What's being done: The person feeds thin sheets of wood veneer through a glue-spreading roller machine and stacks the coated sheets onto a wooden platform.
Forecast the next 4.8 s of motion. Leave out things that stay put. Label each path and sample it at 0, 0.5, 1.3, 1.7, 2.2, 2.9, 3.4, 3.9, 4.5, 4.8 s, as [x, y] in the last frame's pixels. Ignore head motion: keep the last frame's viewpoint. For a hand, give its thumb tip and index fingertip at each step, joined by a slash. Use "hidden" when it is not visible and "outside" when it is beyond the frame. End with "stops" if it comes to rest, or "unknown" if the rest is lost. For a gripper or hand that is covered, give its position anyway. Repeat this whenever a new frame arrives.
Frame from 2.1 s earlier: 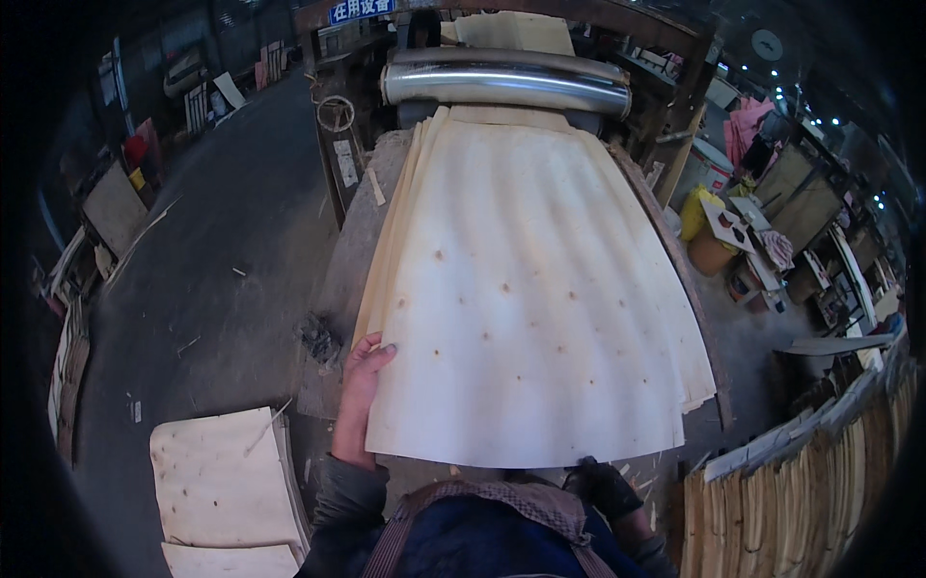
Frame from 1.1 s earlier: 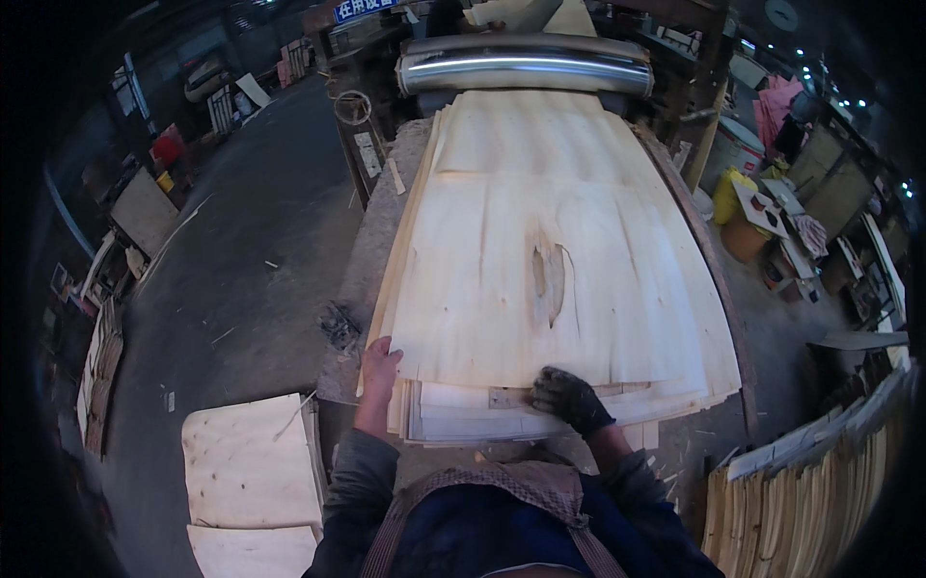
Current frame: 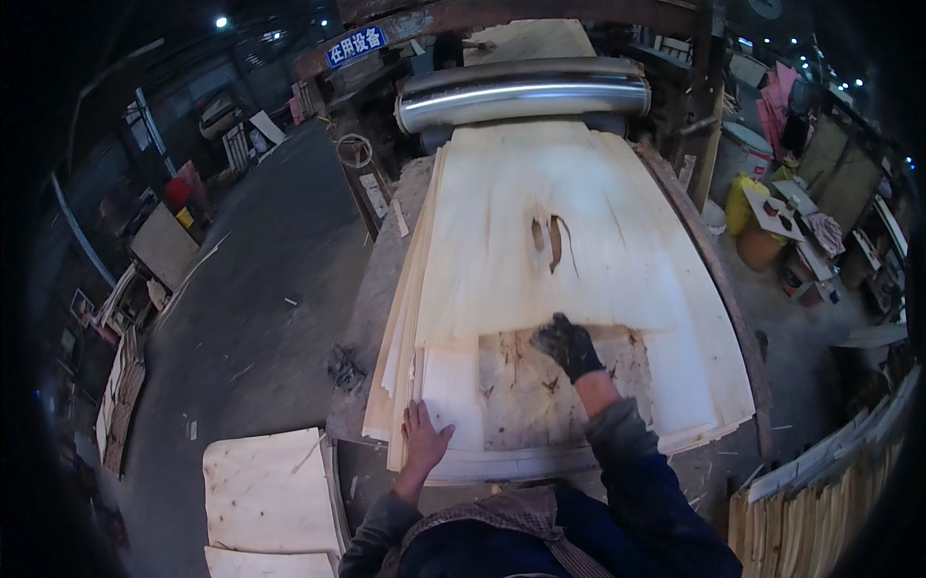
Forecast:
pale veneer sheet with long dark slits: [532, 205] [521, 165] hidden hidden hidden hidden hidden hidden hidden hidden
narrow brown veneer sheet: [550, 383] [547, 298] [542, 247] [538, 201] [506, 155] hidden hidden hidden hidden hidden
pale veneer sheet with two knots: [451, 390] [451, 390] [451, 390] [553, 312] [512, 291] [538, 234] [529, 180] hidden hidden hidden
pale veneer sheet with central knot: hidden hidden hidden hidden hidden [524, 427] [524, 427] [521, 284] [544, 233] [419, 185]
left hand: [448, 428]/[420, 402] [430, 415]/[423, 395] [429, 411]/[423, 385] [432, 420]/[432, 401] [429, 407]/[435, 386] [440, 430]/[419, 405] [442, 437]/[443, 419] [423, 416]/[423, 399] [447, 449]/[421, 420] [449, 448]/[433, 422]
right hand: [561, 318]/[552, 319] [549, 419]/[532, 417] [572, 393]/[556, 399] [544, 318]/[536, 312] [581, 442]/[563, 458] [572, 368]/[564, 379] [540, 395]/[526, 388] [588, 449]/[573, 457] [566, 363]/[555, 368] [554, 339]/[541, 335]

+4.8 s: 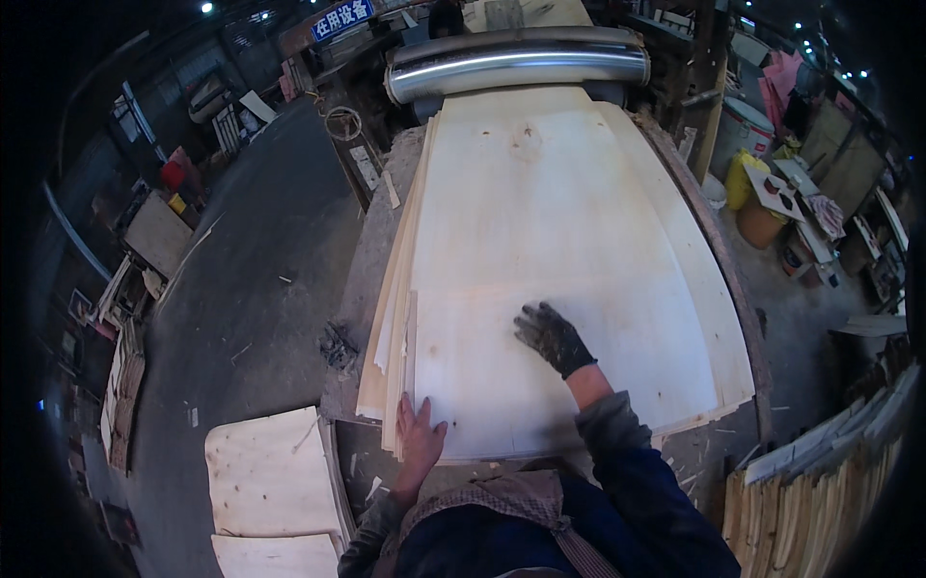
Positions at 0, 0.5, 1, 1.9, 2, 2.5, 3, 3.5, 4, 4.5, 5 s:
pale veneer sheet with paired knots: [528, 354] [528, 354] [525, 252] [481, 136] [481, 136] [481, 136] hidden hidden hidden hidden hidden
pale veneer sheet with split end: hidden hidden hidden [536, 263] [536, 264] [516, 252] [512, 178] [413, 139] [413, 139] hidden hidden
wide brownish veneer sheet: hidden hidden hidden hidden hidden hidden [525, 369] [525, 369] [511, 259] [507, 225] [505, 261]
left hand: [442, 427]/[425, 401] [430, 422]/[428, 402] [407, 392]/[397, 360] [439, 410]/[422, 380] [446, 404]/[435, 370] [412, 388]/[394, 356] [436, 419]/[405, 391] [433, 406]/[423, 376] [397, 381]/[389, 347] [395, 364]/[409, 356] [447, 331]/[474, 328]
right hand: [547, 314]/[534, 309] [549, 456]/[536, 451] [569, 423]/[556, 433] [533, 420]/[515, 418] [547, 440]/[528, 445] [564, 417]/[551, 420] [532, 301]/[520, 299] [531, 446]/[515, 444] [558, 424]/[544, 429] [644, 348]/[635, 379] [674, 414]/[660, 407]

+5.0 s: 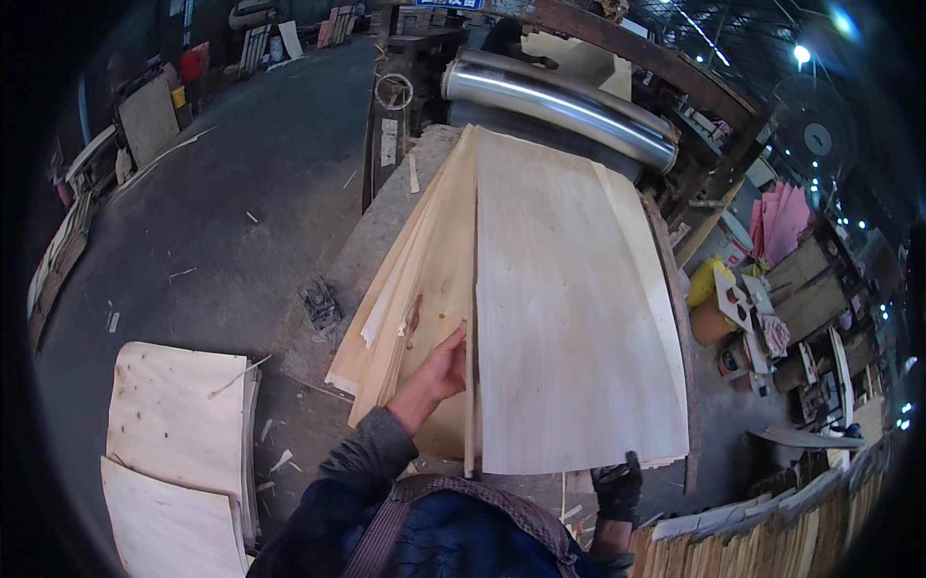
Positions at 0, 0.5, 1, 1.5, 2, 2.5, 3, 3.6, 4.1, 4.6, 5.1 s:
wide brownish veneer sheet: [561, 282] [533, 261] [544, 206] [567, 156] [567, 156] hidden hidden hidden hidden hidden hidden
knotty veneer sheet with keyhole gap: [441, 311] [441, 311] [441, 311] [441, 311] [556, 293] [587, 291] [594, 223] [598, 165] [598, 165] hidden hidden
pale veneer sheet with dark round knots: hidden hidden hidden hidden hidden hidden [501, 394] [501, 394] [553, 290] [561, 228] [557, 179]
left hand: [465, 325]/[487, 330] [413, 307]/[412, 308] [415, 244]/[414, 245] [413, 341]/[410, 312] [416, 338]/[409, 314] [418, 297]/[416, 264] [409, 384]/[396, 352] [405, 383]/[408, 359] [399, 352]/[404, 310] [401, 396]/[388, 363] [385, 386]/[384, 357]
right hand: [634, 449]/[622, 443] [574, 434]/[559, 432] [559, 353]/[556, 357] [544, 363]/[533, 358] [540, 465]/[525, 466] [549, 455]/[534, 458] [535, 332]/[522, 326] [510, 460]/[496, 454] [535, 454]/[524, 451] [537, 336]/[523, 335] [491, 449]/[477, 438]

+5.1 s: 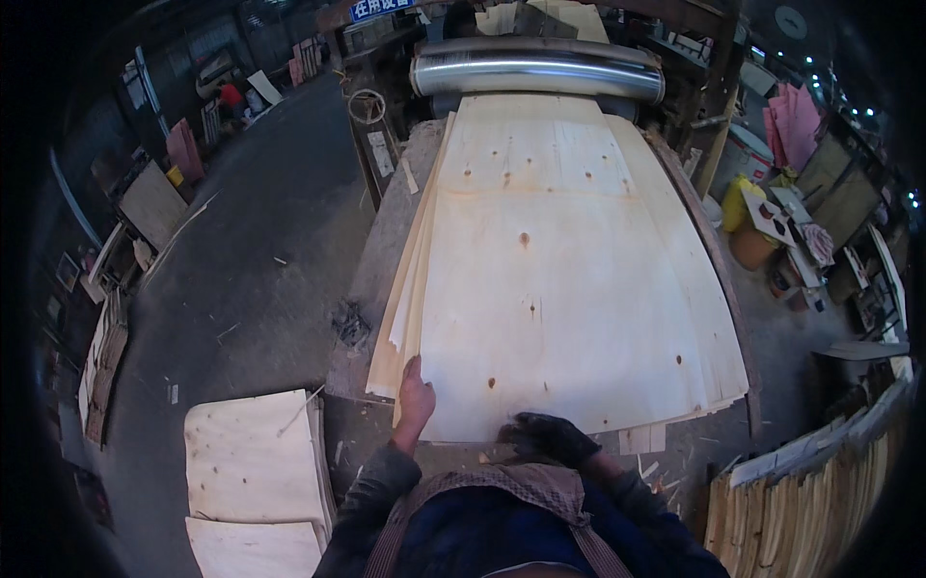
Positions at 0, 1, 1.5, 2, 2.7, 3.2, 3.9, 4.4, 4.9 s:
pale veneer sheet with few knots: [547, 267] [552, 195] [508, 118] [508, 118] hidden hidden hidden hidden hidden
pale veneer sheet with brown edge blotch: hidden [523, 391] [523, 391] [550, 259] [543, 245] [538, 247] [529, 221] [521, 92] [521, 92]
left hand: [425, 384]/[417, 356] [426, 386]/[405, 360] [432, 389]/[418, 369] [432, 380]/[425, 371] [414, 369]/[415, 362] [410, 378]/[405, 359] [407, 371]/[404, 367] [400, 387]/[389, 360] [407, 382]/[397, 358]
right hand: [534, 425]/[520, 417] [547, 317]/[536, 321] [532, 383]/[519, 375] [584, 432]/[576, 417] [575, 431]/[568, 425] [571, 440]/[565, 436] [599, 377]/[592, 382] [554, 316]/[544, 312] [556, 364]/[549, 355]

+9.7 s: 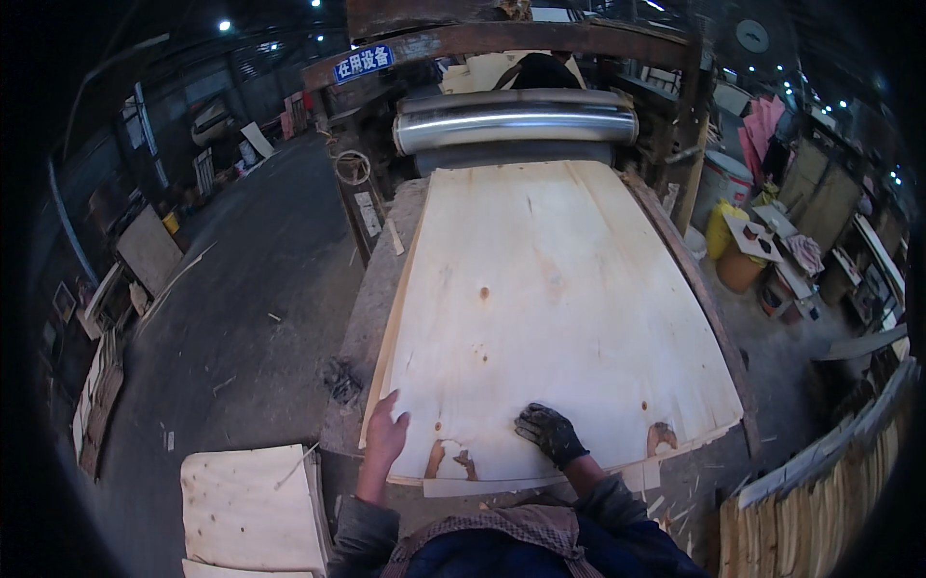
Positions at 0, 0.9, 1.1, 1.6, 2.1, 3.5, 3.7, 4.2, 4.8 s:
left hand: [409, 418]/[400, 393] [726, 508]/[763, 487] [713, 513]/[753, 491] [701, 521]/[748, 492] [673, 525]/[728, 488] [463, 441]/[467, 419] [428, 438]/[425, 413] [431, 457]/[425, 436] [428, 457]/[424, 436]
right hand: [543, 413]/[530, 406] [749, 445]/[739, 432] [726, 457]/[722, 442] [728, 446]/[731, 431] [760, 433]/[764, 422] [546, 413]/[532, 407] stops

